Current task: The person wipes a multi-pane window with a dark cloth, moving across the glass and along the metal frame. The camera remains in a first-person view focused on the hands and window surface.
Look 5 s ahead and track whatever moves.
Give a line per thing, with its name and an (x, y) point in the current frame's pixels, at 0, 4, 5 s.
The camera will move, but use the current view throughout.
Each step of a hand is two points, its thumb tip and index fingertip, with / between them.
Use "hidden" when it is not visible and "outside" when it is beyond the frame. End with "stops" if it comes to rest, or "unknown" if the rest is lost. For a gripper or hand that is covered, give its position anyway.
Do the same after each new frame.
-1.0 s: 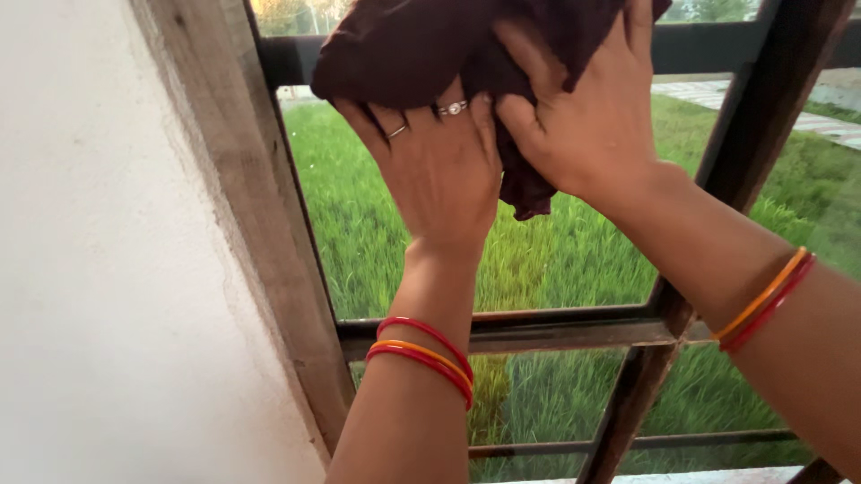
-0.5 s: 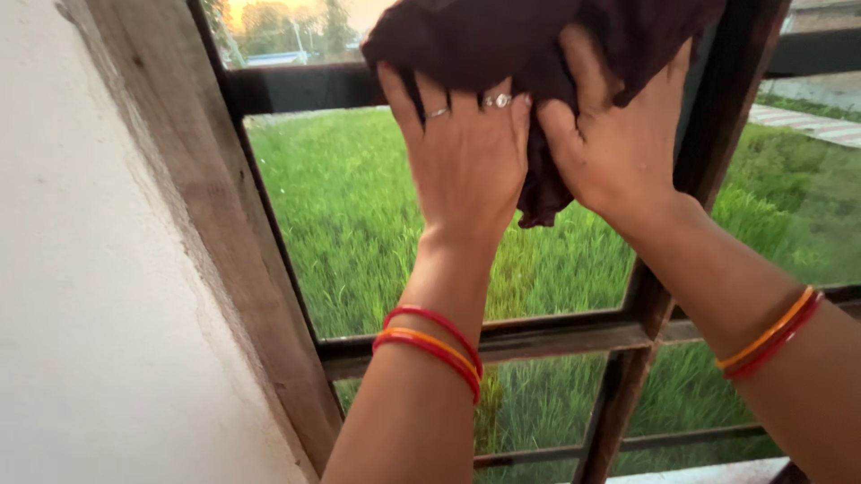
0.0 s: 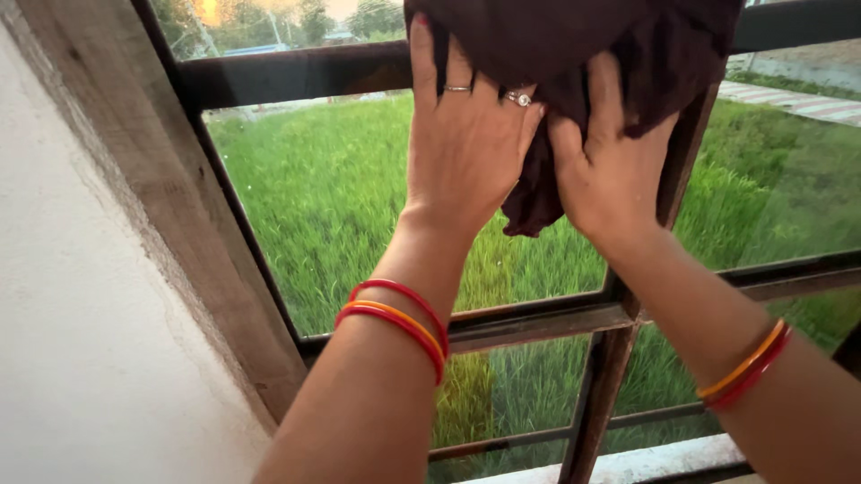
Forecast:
dark maroon cloth: (565, 60) outside outside
right hand: (561, 119)/(599, 54) outside (642, 12)/outside

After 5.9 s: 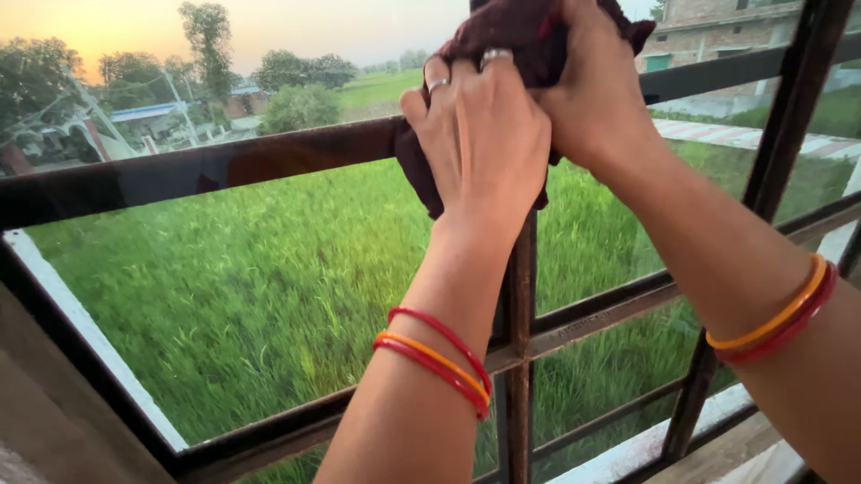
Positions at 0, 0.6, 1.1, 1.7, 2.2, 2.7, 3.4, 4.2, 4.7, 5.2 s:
dark maroon cloth: (527, 47) (530, 59) (529, 62) (537, 76) (538, 109) (540, 150) (541, 200) (569, 278) (569, 307) (580, 351)
left hand: (507, 96)/(500, 86) (513, 111)/(507, 99) (510, 115)/(506, 111) (518, 128)/(513, 118) (523, 167)/(518, 156) (527, 203)/(522, 196) (529, 251)/(525, 237) (547, 319)/(542, 306) (549, 360)/(548, 346) (532, 416)/(532, 402)
right hand: (504, 84)/(536, 16) (509, 93)/(550, 41) (499, 103)/(540, 48) (512, 108)/(558, 50) (524, 143)/(564, 86) (526, 180)/(563, 136) (525, 225)/(567, 182) (536, 297)/(584, 256) (539, 331)/(589, 303) (552, 388)/(573, 353)

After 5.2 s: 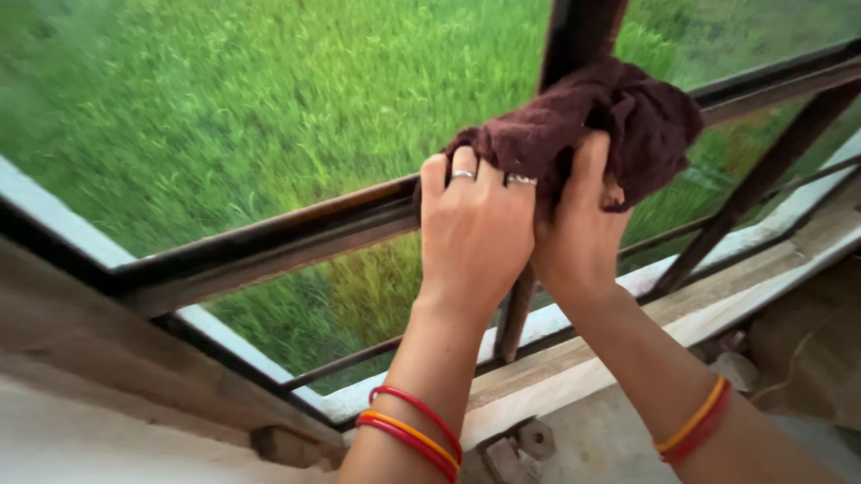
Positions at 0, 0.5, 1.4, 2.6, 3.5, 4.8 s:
dark maroon cloth: (572, 132) (536, 142) (493, 147) (471, 120) (478, 118) (478, 124)
left hand: (516, 187)/(518, 177) (501, 210)/(498, 182) (466, 200)/(456, 186) (430, 149)/(416, 126) (425, 173)/(422, 161) (424, 159)/(426, 161)
right hand: (538, 172)/(564, 135) (527, 195)/(537, 148) (486, 190)/(491, 155) (462, 185)/(457, 130) (487, 188)/(459, 132) (490, 189)/(463, 142)

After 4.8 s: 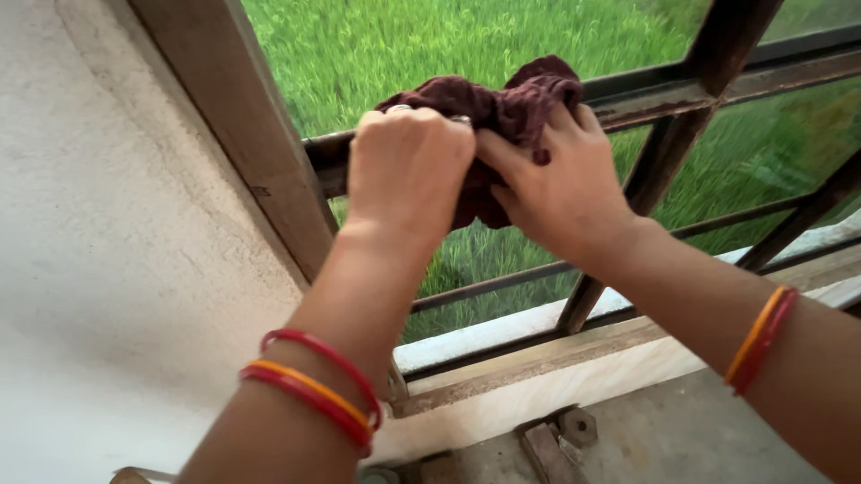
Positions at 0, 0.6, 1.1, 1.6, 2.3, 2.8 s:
dark maroon cloth: (487, 118) (511, 113) (533, 97) (530, 94) (495, 102) (457, 93)
left hand: (432, 154)/(434, 156) (460, 152)/(468, 150) (483, 134)/(490, 134) (479, 131)/(485, 131) (448, 137)/(453, 142) (406, 112)/(415, 109)
right hand: (499, 186)/(468, 135) (521, 181)/(488, 130) (537, 165)/(511, 122) (540, 160)/(507, 108) (502, 170)/(480, 118) (463, 137)/(446, 94)

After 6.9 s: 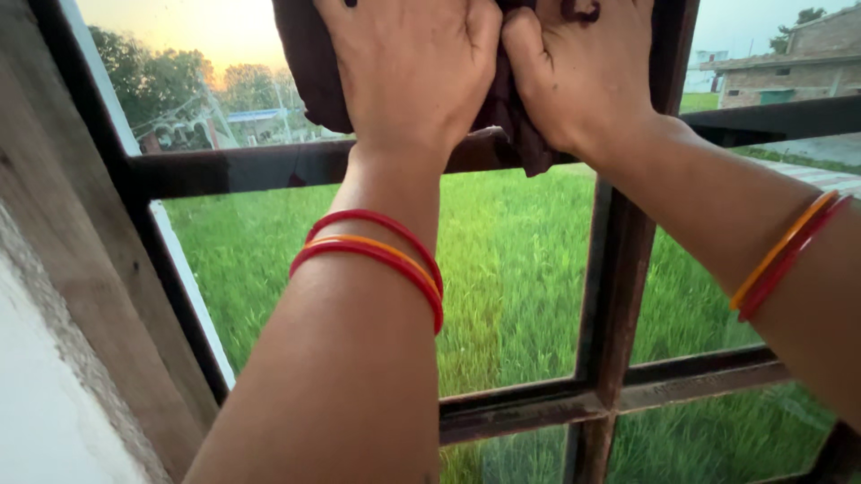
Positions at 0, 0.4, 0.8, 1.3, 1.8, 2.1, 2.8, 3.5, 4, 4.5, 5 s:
dark maroon cloth: (498, 74) (492, 69) (512, 39) outside outside outside outside outside outside outside outside
right hand: (528, 28)/(534, 36) (525, 64)/outside (541, 81)/outside (608, 3)/outside outside outside outside outside outside outside outside

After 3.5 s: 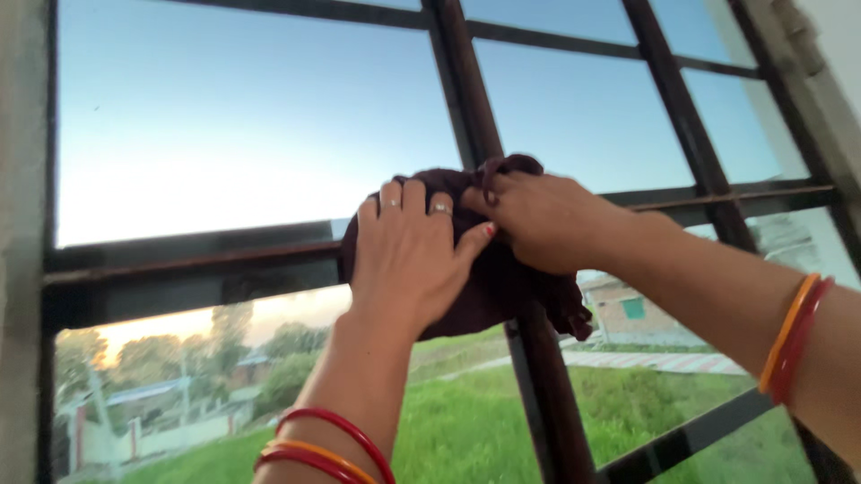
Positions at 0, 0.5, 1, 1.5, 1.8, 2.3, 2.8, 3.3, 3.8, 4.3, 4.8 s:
dark maroon cloth: (464, 235) (478, 199) (465, 190) (443, 162) (431, 148) (418, 134) (408, 98) (414, 78) (400, 54) (365, 1) outside
left hand: (486, 230)/(440, 204) (498, 186)/(477, 149) (473, 147)/(445, 120) (460, 120)/(429, 84) (448, 113)/(414, 72) (431, 122)/(405, 70) (424, 112)/(399, 51) (429, 93)/(399, 38) (413, 58)/(382, 9) outside outside
right hand: (510, 228)/(469, 196) (512, 206)/(511, 151) (489, 176)/(483, 141) (467, 142)/(460, 100) (452, 134)/(444, 85) (456, 121)/(426, 75) (413, 125)/(417, 54) (426, 119)/(431, 46) (412, 90)/(413, 20) (379, 27)/outside (426, 24)/outside

